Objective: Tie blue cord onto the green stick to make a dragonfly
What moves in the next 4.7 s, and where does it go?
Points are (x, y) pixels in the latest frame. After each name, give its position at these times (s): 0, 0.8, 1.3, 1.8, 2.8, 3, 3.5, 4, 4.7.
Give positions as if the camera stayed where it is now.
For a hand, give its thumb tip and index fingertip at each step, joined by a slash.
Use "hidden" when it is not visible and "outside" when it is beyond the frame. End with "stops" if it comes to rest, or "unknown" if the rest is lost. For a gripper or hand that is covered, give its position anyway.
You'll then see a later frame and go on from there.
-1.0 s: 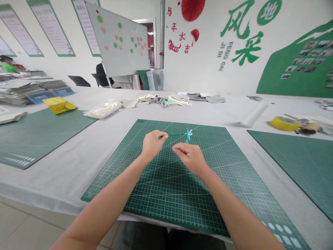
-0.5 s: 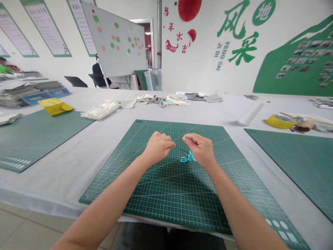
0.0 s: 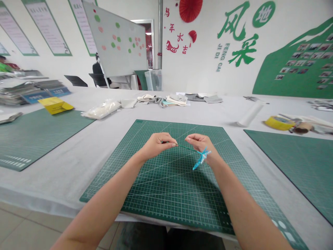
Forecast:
green stick with blue and white cord ornament: (201, 154) (189, 128) (188, 127) (194, 134) (191, 131) (191, 131) (193, 132) (189, 128) (188, 127)
left hand: (176, 144)/(179, 147) (169, 135)/(171, 132) (169, 136)/(171, 133) (175, 140)/(178, 138) (178, 146)/(178, 142) (178, 147)/(179, 143) (178, 147)/(179, 144) (176, 143)/(176, 139) (176, 142)/(176, 139)
right hand: (186, 139)/(186, 141) (192, 141)/(192, 143) (193, 139)/(190, 129) unknown

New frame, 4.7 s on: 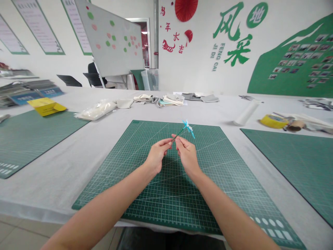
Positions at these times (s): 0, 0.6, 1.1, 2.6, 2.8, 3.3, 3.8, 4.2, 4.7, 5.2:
green stick with blue and white cord ornament: (185, 128) (180, 132) (176, 134) (169, 142) (170, 143) (169, 141) (168, 141) (169, 144) (171, 141) (173, 138)
left hand: (173, 143)/(173, 140) (167, 133)/(172, 137) (171, 134)/(171, 144) (167, 132)/(160, 144) (168, 133)/(162, 144) (166, 131)/(165, 138) (166, 131)/(168, 137) (169, 134)/(168, 140) (173, 138)/(172, 144) (174, 141)/(173, 142)
right hand: (176, 139)/(172, 136) (177, 141)/(174, 148) (175, 144)/(172, 149) (173, 148)/(173, 154) (173, 148)/(173, 155) (173, 147)/(174, 153) (174, 147)/(174, 154) (174, 148)/(174, 155) (175, 147)/(174, 152) (178, 145)/(175, 148)

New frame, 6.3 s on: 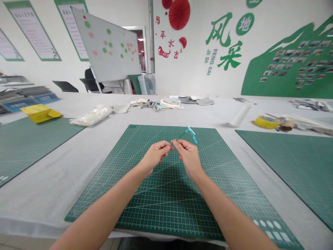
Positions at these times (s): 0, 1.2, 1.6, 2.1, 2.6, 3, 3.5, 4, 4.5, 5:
green stick with blue and white cord ornament: (187, 131) (184, 137) (188, 159) (196, 172) (197, 147) (182, 129) (181, 130) (188, 148) (195, 171) (194, 145)
left hand: (171, 147)/(170, 151) (166, 146)/(168, 151) (169, 154)/(172, 158) (174, 163)/(176, 170) (171, 150)/(174, 155) (164, 141)/(167, 144) (163, 141)/(167, 144) (167, 150)/(167, 156) (172, 161)/(174, 167) (168, 147)/(172, 151)
right hand: (175, 142)/(171, 146) (177, 146)/(173, 147) (180, 145)/(178, 148) (181, 150)/(181, 152) (175, 150)/(176, 153) (172, 151)/(172, 155) (173, 154)/(169, 156) (181, 147)/(177, 147) (180, 150)/(181, 151) (174, 153)/(173, 154)

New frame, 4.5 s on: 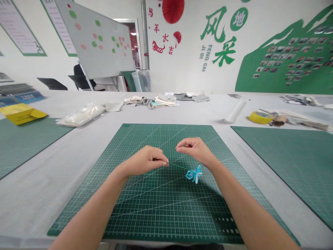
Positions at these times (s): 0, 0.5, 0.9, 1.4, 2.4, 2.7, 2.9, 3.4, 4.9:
green stick with blue and white cord ornament: (193, 173) (191, 145) (178, 130) (179, 136) (197, 176) (195, 150) (184, 131) (176, 127) (200, 165)
left hand: (167, 163)/(169, 168) (163, 148)/(167, 152) (157, 140)/(160, 142) (159, 144)/(162, 146) (169, 165)/(173, 171) (165, 152)/(169, 156) (161, 143)/(164, 145) (156, 140)/(159, 141) (167, 159)/(172, 164)
right hand: (176, 150)/(177, 151) (169, 154)/(169, 154) (166, 154)/(166, 156) (170, 152)/(166, 155) (177, 148)/(176, 151) (173, 150)/(173, 150) (170, 150)/(170, 152) (167, 153)/(165, 155) (176, 149)/(176, 150)

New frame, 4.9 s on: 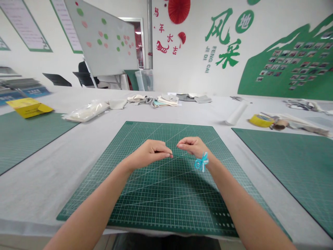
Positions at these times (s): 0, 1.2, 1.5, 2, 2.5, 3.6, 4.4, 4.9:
green stick with blue and white cord ornament: (200, 161) (180, 134) (186, 138) (193, 166) (195, 140) (185, 137) (200, 171) (183, 129)
left hand: (170, 154)/(174, 160) (161, 141)/(164, 143) (164, 145)/(166, 150) (171, 158)/(172, 164) (168, 146)/(172, 148) (164, 144)/(165, 148) (172, 160)/(174, 165) (164, 141)/(166, 142)
right hand: (178, 146)/(178, 147) (172, 150)/(168, 152) (177, 146)/(172, 147) (180, 145)/(178, 148) (175, 147)/(174, 148) (175, 146)/(172, 149) (180, 148)/(180, 150) (173, 151)/(174, 153)

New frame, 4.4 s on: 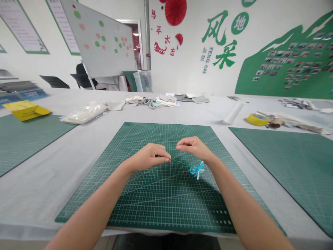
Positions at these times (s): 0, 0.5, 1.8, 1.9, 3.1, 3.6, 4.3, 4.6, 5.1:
green stick with blue and white cord ornament: (196, 169) (180, 129) (194, 170) (196, 162) (180, 137) (183, 156) (183, 130) (177, 127) (178, 132)
left hand: (170, 159)/(171, 164) (162, 141)/(164, 142) (168, 161)/(171, 165) (168, 158)/(171, 162) (162, 144)/(165, 147) (166, 154)/(169, 158) (163, 142)/(166, 143) (160, 139)/(163, 140) (159, 141)/(163, 142)
right hand: (177, 148)/(177, 150) (170, 151)/(172, 153) (175, 147)/(176, 149) (175, 147)/(175, 149) (172, 147)/(168, 149) (177, 143)/(174, 146) (170, 151)/(171, 153) (168, 151)/(167, 154) (170, 149)/(167, 152)

